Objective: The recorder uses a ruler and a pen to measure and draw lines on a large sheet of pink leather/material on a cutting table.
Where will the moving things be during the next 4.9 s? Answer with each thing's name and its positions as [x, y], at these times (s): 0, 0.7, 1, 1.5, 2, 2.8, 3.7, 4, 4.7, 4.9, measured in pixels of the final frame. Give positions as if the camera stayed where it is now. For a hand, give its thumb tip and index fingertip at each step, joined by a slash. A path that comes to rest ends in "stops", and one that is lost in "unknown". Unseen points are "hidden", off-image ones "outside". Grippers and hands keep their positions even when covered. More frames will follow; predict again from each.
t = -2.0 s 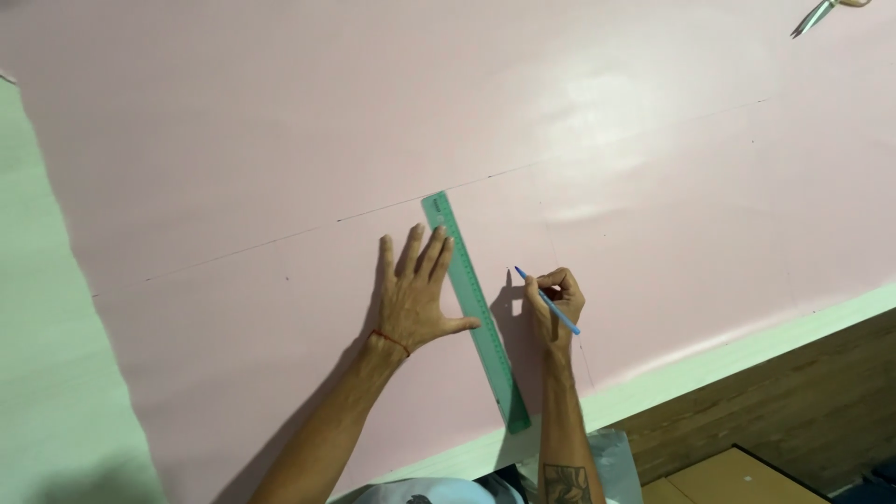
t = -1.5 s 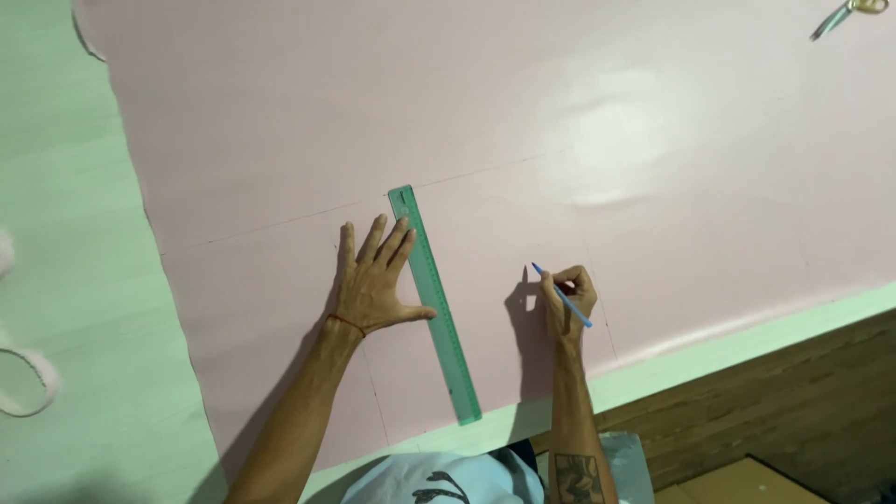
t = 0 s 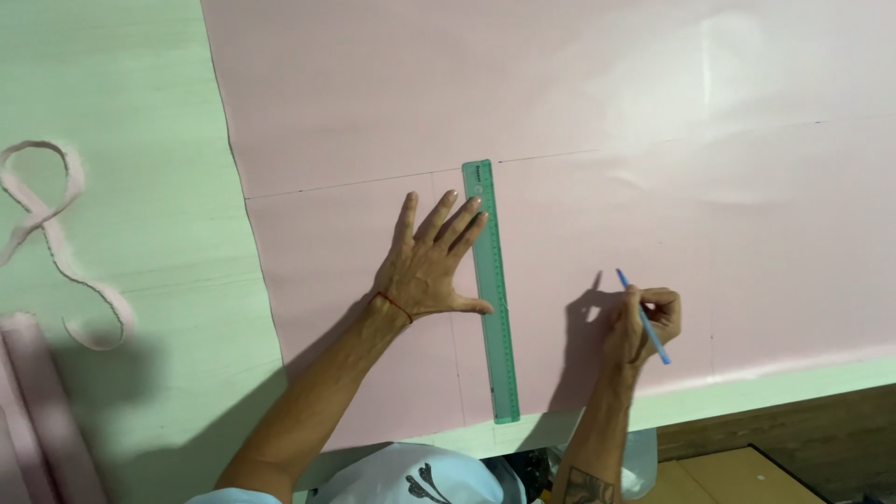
green plastic ruler: [491, 291] [507, 271] [508, 270] [511, 267] [506, 275] [419, 290] [434, 319] [480, 325] [668, 347] [687, 338]
blue ballpoint pen: [643, 316] [547, 296] [547, 295] [549, 292] [570, 291] [581, 275] [556, 399] [595, 424] [841, 440] [883, 401]
left hand: [490, 321]/[483, 215] [507, 305]/[497, 203] [508, 305]/[499, 202] [508, 303]/[501, 200] [503, 306]/[492, 205] [419, 315]/[401, 217] [412, 329]/[380, 279] [446, 325]/[428, 277] [572, 349]/[578, 326] [599, 380]/[594, 348]
right hand: [632, 284]/[638, 301] [528, 269]/[545, 281] [528, 266]/[545, 279] [531, 264]/[551, 279] [552, 262]/[565, 277] [571, 245]/[578, 260] [538, 390]/[526, 378] [561, 402]/[563, 384] [804, 409]/[814, 406] [840, 372]/[856, 366]

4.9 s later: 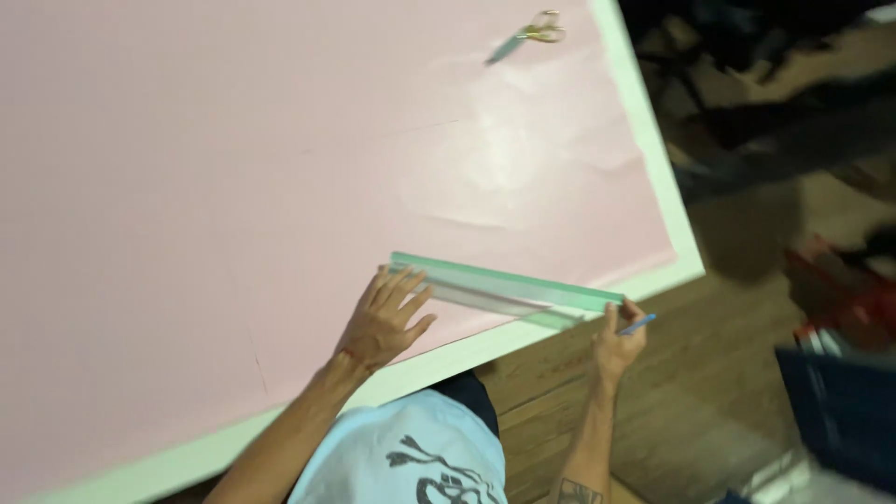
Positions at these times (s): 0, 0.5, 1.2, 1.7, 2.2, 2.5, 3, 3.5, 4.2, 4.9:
green plastic ruler: [507, 284] [504, 249] [497, 243] [501, 240] [503, 237] [503, 237] [505, 244] [505, 251] [504, 234] [504, 234]
blue ballpoint pen: [637, 325] [632, 256] [603, 261] [608, 260] [610, 258] [613, 257] [516, 223] [441, 220] [423, 216] [603, 207]
left hand: [433, 320]/[429, 291] [452, 315]/[432, 271] [455, 313]/[431, 266] [458, 310]/[435, 263] [461, 306]/[437, 260] [461, 305]/[436, 259] [481, 313]/[450, 260] [501, 322]/[474, 265] [491, 311]/[456, 253] [490, 310]/[460, 248]
right hand: [612, 307]/[622, 303] [611, 249]/[623, 238] [585, 248]/[609, 231] [591, 247]/[610, 233] [594, 243]/[612, 229] [599, 240]/[615, 227] [499, 214]/[495, 215] [426, 236]/[428, 231] [404, 227]/[414, 220] [582, 212]/[587, 209]

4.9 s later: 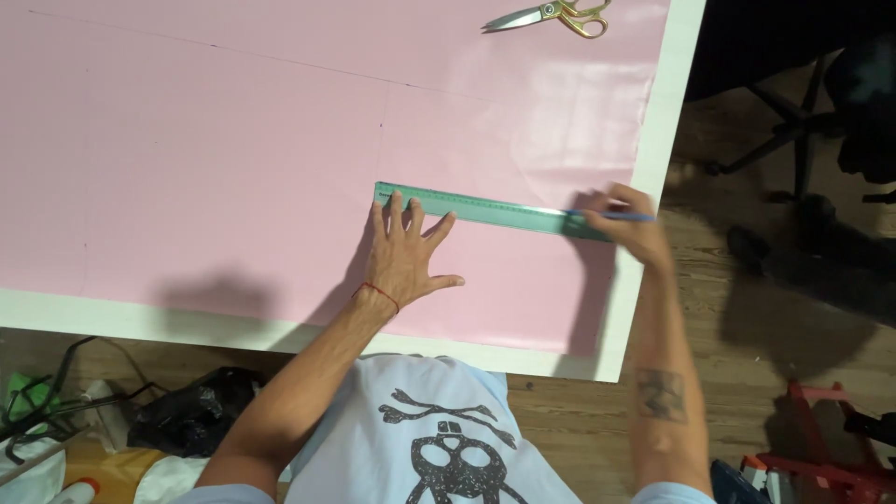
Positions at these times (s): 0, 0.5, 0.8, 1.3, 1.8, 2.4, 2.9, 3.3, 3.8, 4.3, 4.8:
green plastic ruler: [498, 213] [481, 223] [384, 225] [368, 214] [416, 205] [411, 197] [412, 197] [411, 196] [412, 199] stops
blue ballpoint pen: [610, 214] [749, 272] [595, 282] [499, 288] [527, 276] [527, 271] [525, 271] [525, 270] [529, 243] [339, 163] [396, 178]
left hand: [463, 286]/[451, 215] [440, 282]/[429, 227] [348, 275]/[329, 226] [326, 257]/[311, 210] [371, 256]/[360, 205] [374, 250]/[360, 200] [373, 249]/[360, 199] [373, 248]/[360, 198] [374, 251]/[361, 201] [375, 259]/[362, 214] [378, 256]/[365, 205]
right hand: [587, 214]/[593, 213] [728, 246]/[736, 251] [587, 251]/[570, 238] [483, 276]/[481, 253] [512, 258]/[521, 236] [508, 251]/[523, 230] [507, 251]/[523, 230] [507, 251]/[523, 228] [531, 220]/[536, 208] [321, 167]/[333, 163] [382, 179]/[392, 177]

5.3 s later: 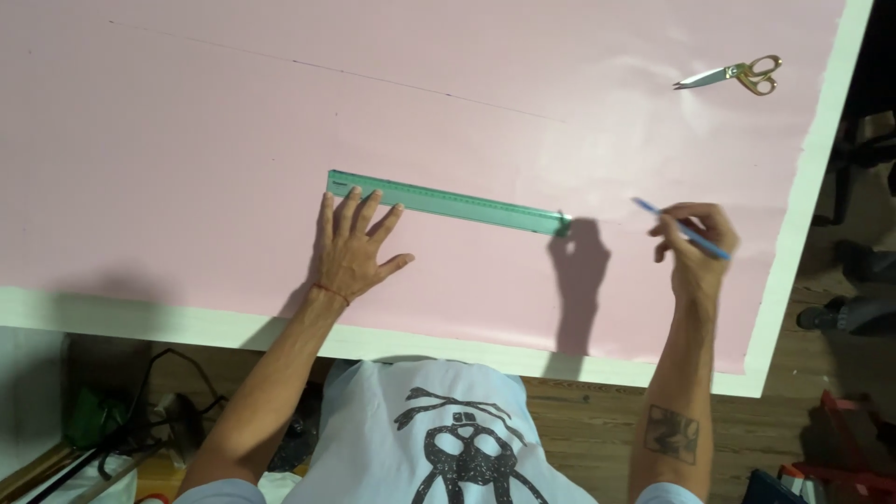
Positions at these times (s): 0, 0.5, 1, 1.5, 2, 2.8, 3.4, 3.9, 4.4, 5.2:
green plastic ruler: [449, 203] [390, 218] [424, 201] [423, 200] [424, 197] [430, 194] stops
blue ballpoint pen: [680, 228] [575, 288] [543, 277] [545, 271] [545, 270] [548, 265] [549, 267] [550, 268] [509, 235] [349, 155]
left hand: [412, 258]/[398, 207] [357, 275]/[339, 225] [377, 257]/[363, 203] [382, 258]/[366, 202] [381, 259]/[366, 200] [383, 256]/[366, 198] [383, 255]/[367, 197] [383, 254]/[368, 198] [383, 255]/[369, 199] [383, 257]/[365, 209]
right hand: [664, 215]/[669, 215] [569, 259]/[554, 250] [533, 262]/[532, 238] [540, 258]/[537, 231] [541, 255]/[542, 231] [540, 246]/[547, 228] [540, 247]/[548, 228] [540, 248]/[549, 229] [507, 214]/[508, 210] [335, 156]/[347, 153]

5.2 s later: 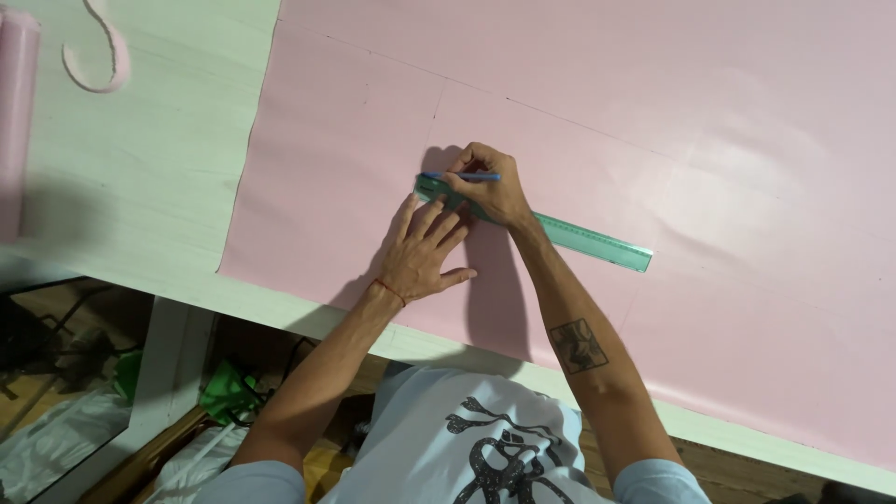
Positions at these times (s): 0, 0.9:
blue ballpoint pen: [461, 176] [851, 337]
right hand: [447, 176]/[458, 174] [831, 312]/[838, 322]

